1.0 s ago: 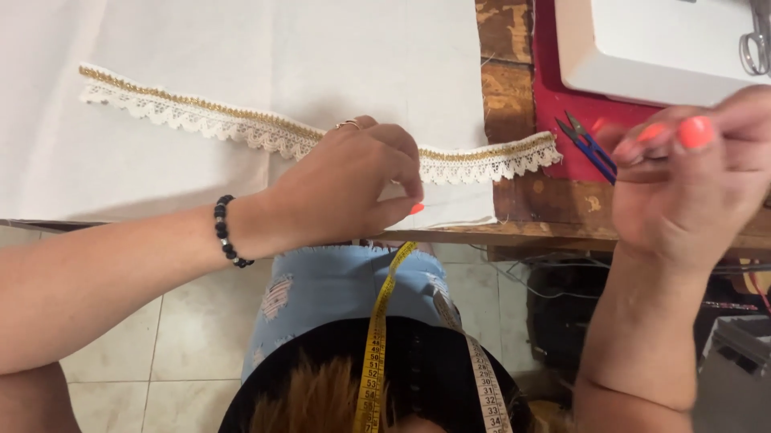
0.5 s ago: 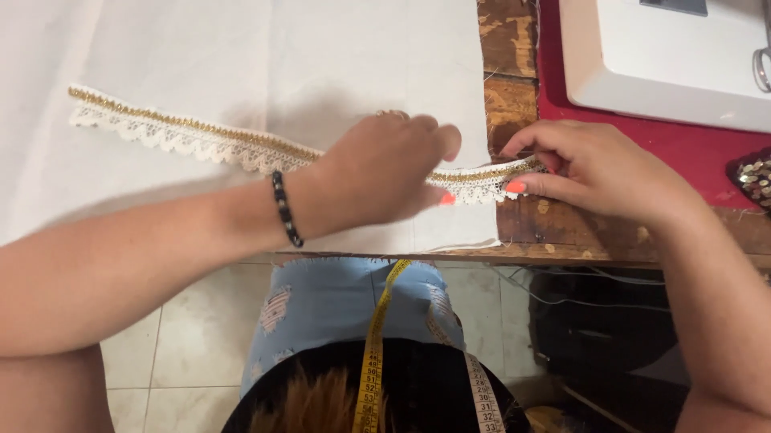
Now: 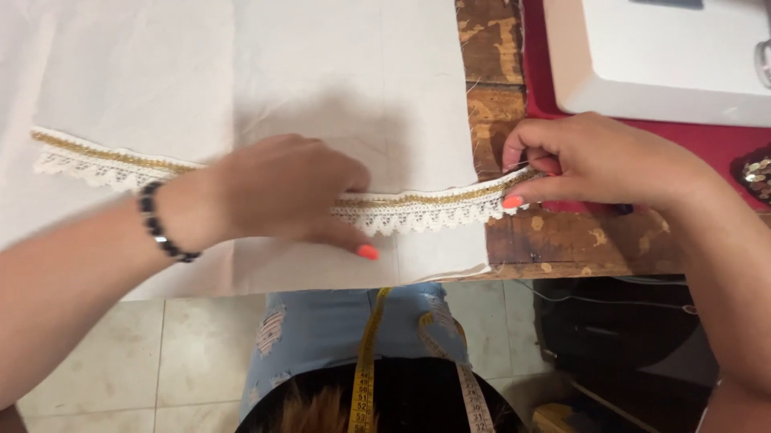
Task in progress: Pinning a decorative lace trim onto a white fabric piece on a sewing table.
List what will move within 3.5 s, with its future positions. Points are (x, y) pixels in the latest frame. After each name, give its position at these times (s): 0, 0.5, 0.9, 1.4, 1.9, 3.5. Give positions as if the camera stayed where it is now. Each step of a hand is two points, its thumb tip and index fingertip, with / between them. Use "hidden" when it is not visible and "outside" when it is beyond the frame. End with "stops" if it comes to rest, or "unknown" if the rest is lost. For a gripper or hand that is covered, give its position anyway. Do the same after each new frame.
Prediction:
white lace trim with gold braid: (349, 209) (222, 129) (212, 117) (229, 112) stops
left hand: (370, 258)/(317, 220) (178, 166)/(157, 107) (413, 147)/(412, 132) (398, 132)/(380, 157) (394, 121)/(382, 146) (383, 126)/(377, 145)
right hand: (512, 201)/(514, 176) (463, 170)/(479, 168) (444, 153)/(460, 144) (439, 152)/(432, 145) (440, 136)/(439, 136) (624, 37)/outside

